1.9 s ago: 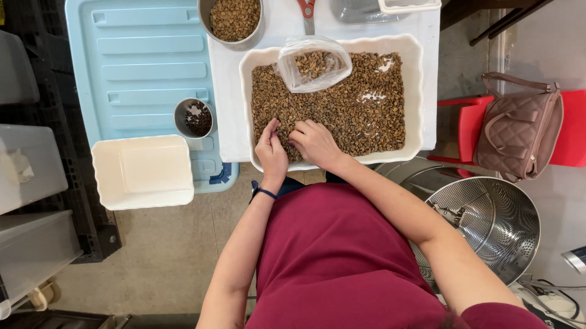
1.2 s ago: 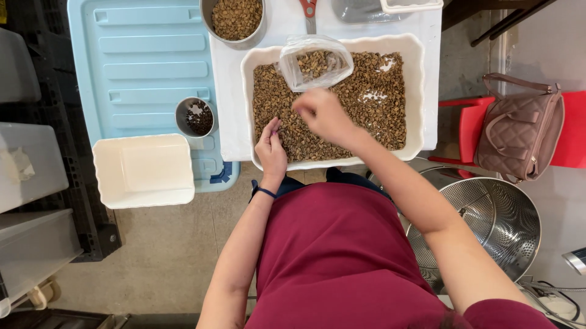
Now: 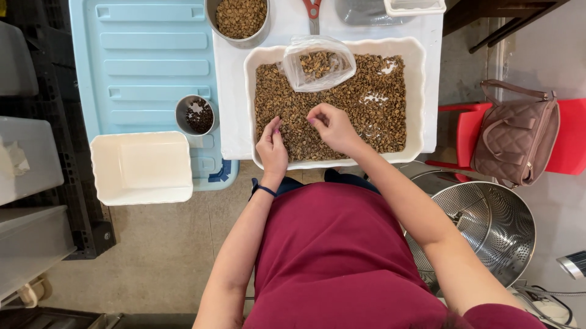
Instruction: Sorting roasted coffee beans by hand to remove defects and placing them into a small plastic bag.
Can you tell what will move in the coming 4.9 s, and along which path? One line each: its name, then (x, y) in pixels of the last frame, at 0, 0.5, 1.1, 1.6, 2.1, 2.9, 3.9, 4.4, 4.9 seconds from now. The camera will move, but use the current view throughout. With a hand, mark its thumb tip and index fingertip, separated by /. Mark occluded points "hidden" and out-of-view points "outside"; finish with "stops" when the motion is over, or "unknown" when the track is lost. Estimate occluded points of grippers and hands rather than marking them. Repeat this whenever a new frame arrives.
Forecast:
small handful of roasted coffee beans: (309, 120) (299, 132) (300, 135) (301, 138) hidden hidden (317, 108) (317, 110) (326, 113)
right hand: (311, 122)/(308, 121) (302, 134)/(297, 129) (322, 126)/(314, 132) (307, 141)/(300, 138) (304, 140)/(305, 138) (295, 144)/(293, 141) (320, 112)/(316, 107) (319, 113)/(316, 111) (330, 126)/(320, 133)

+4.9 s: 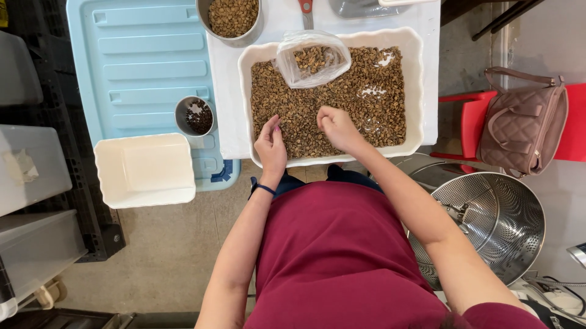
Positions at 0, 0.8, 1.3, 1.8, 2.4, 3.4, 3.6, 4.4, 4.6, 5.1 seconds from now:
small handful of roasted coffee beans: (322, 109) (337, 114) (320, 124) (302, 134) (325, 113) hidden hidden hidden (307, 107) (301, 106)
right hand: (327, 121)/(317, 129) (339, 120)/(332, 117) (301, 142)/(296, 138) (304, 134)/(301, 134) (329, 113)/(322, 112) (340, 112)/(333, 117) (327, 118)/(321, 120) (329, 114)/(321, 119) (312, 109)/(304, 110) (304, 107)/(299, 106)

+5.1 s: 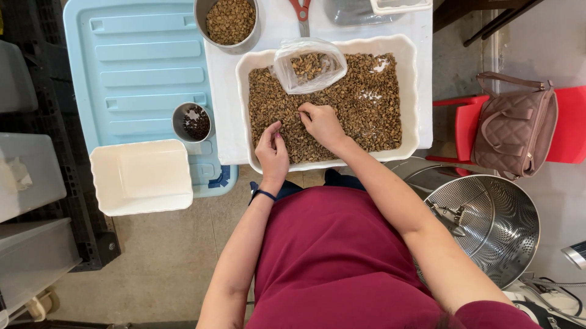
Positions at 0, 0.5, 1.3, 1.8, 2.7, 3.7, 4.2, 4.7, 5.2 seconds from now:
small handful of roasted coffee beans: (299, 111) (293, 110) (283, 109) (295, 105) (315, 98) (343, 108) (308, 106) (298, 105) (296, 70)
right hand: (303, 112)/(297, 111) (318, 110)/(315, 118) (286, 108)/(281, 105) (287, 109)/(285, 112) (316, 100)/(314, 94) (340, 102)/(345, 107) (310, 105)/(303, 108) (301, 105)/(296, 105) (296, 82)/(289, 70)

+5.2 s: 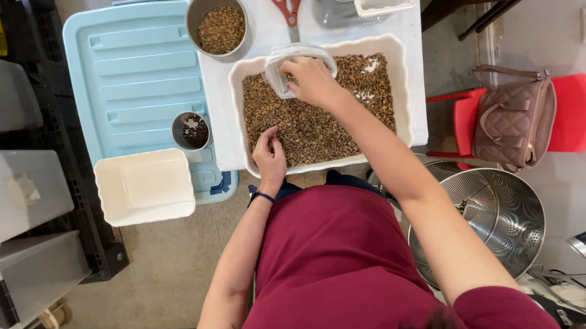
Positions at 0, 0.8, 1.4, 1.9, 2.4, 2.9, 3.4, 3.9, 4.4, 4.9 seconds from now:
small handful of roasted coffee beans: hidden hidden hidden hidden hidden (322, 126) (329, 119) (336, 122) (311, 133) (329, 124)
left hand: (273, 139)/(276, 128) (290, 141)/(293, 127) (322, 160)/(295, 127) (327, 161)/(298, 129) (325, 162)/(294, 127) (320, 162)/(290, 126) (317, 163)/(289, 127) (317, 158)/(287, 126) (314, 154)/(286, 128) (313, 152)/(286, 127)
right hand: (288, 86)/(281, 75) (317, 129)/(316, 117) (340, 97)/(340, 91) (370, 75)/(366, 73) (345, 121)/(338, 115) (323, 127)/(320, 127) (333, 117)/(326, 116) (337, 125)/(328, 115) (313, 133)/(308, 132) (334, 124)/(325, 128)

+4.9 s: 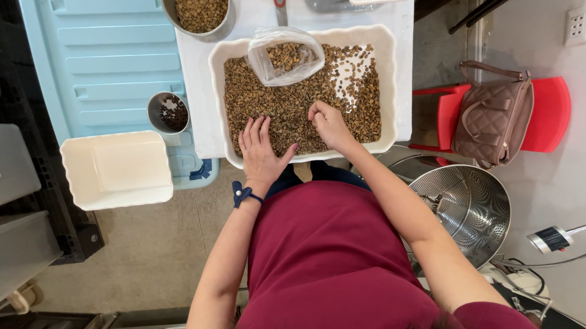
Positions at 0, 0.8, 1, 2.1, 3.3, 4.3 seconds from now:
small handful of roasted coffee beans: (313, 116) (309, 111) (315, 120) (299, 128) (284, 132) (341, 116)
right hand: (319, 116)/(309, 120) (309, 111)/(307, 117) (316, 121)/(309, 127) (303, 129)/(299, 129) (289, 134)/(285, 134) (337, 110)/(338, 114)

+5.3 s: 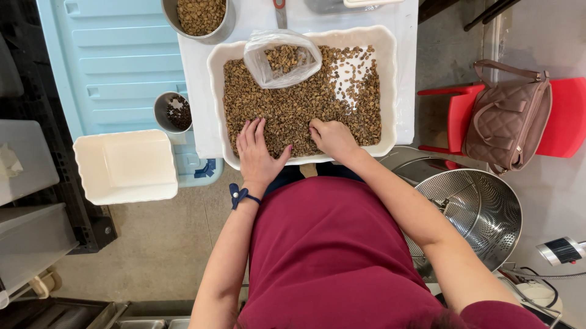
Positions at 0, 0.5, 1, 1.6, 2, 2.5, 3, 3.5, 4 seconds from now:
small handful of roasted coffee beans: (311, 127) (320, 116) (299, 113) (305, 113) (307, 114) (302, 116) (291, 89) (268, 52) (276, 62)
right hand: (312, 130)/(313, 129) (324, 117)/(315, 120) (304, 114)/(299, 112) (306, 114)/(302, 113) (307, 116)/(305, 117) (304, 116)/(299, 117) (290, 94)/(286, 95) (276, 61)/(269, 57) (290, 71)/(283, 73)

